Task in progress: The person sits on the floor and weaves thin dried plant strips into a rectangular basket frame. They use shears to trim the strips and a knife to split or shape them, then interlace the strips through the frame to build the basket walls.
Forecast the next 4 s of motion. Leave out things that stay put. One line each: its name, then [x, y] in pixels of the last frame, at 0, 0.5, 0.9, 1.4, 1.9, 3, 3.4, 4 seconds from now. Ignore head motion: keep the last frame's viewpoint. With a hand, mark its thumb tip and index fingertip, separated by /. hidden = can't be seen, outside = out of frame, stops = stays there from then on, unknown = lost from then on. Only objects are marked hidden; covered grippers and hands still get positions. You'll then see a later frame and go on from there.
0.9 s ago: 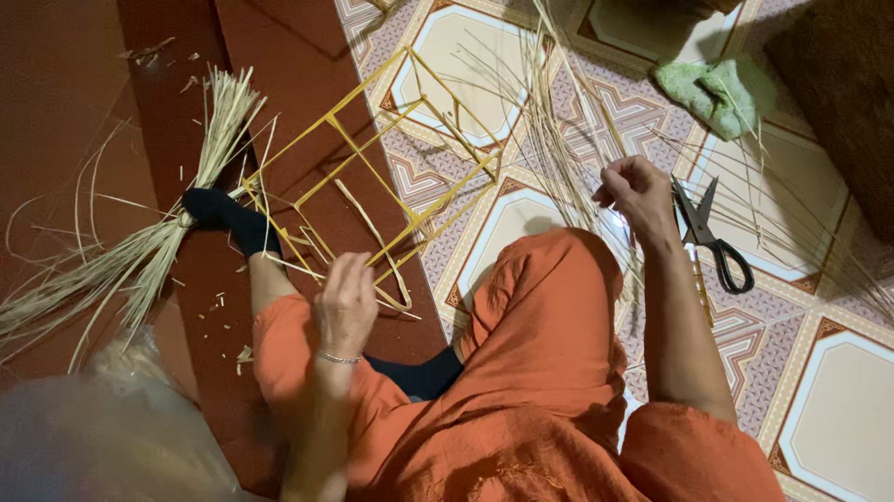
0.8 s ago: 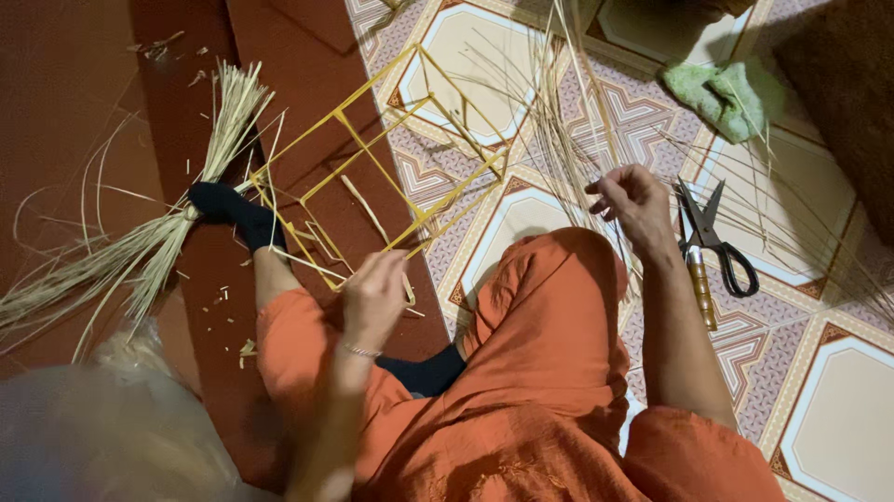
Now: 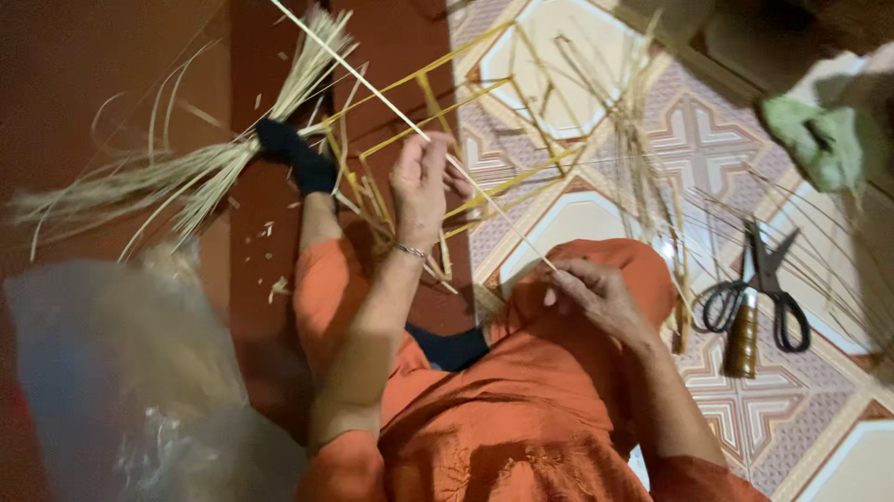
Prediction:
long thin pale plant strip: [405, 121] [247, 161] [375, 149] [369, 160] [370, 173] [360, 164] [363, 160] [320, 154]
wider tan plant strip: [434, 202] [434, 202] [434, 202] [434, 202] [434, 202] [444, 169] [427, 139] [413, 126]
left hand: [445, 148]/[458, 149] [339, 197]/[341, 186] [404, 204]/[409, 198] [413, 211]/[416, 214] [415, 217]/[415, 212] [435, 233]/[438, 225] [435, 233]/[437, 226] [431, 227]/[433, 224]
right hand: [555, 271]/[540, 267] [461, 245]/[455, 241] [460, 258]/[462, 256] [446, 253]/[446, 249] [477, 262]/[480, 261] [436, 108]/[424, 129] [455, 251]/[456, 243] [436, 251]/[454, 237]

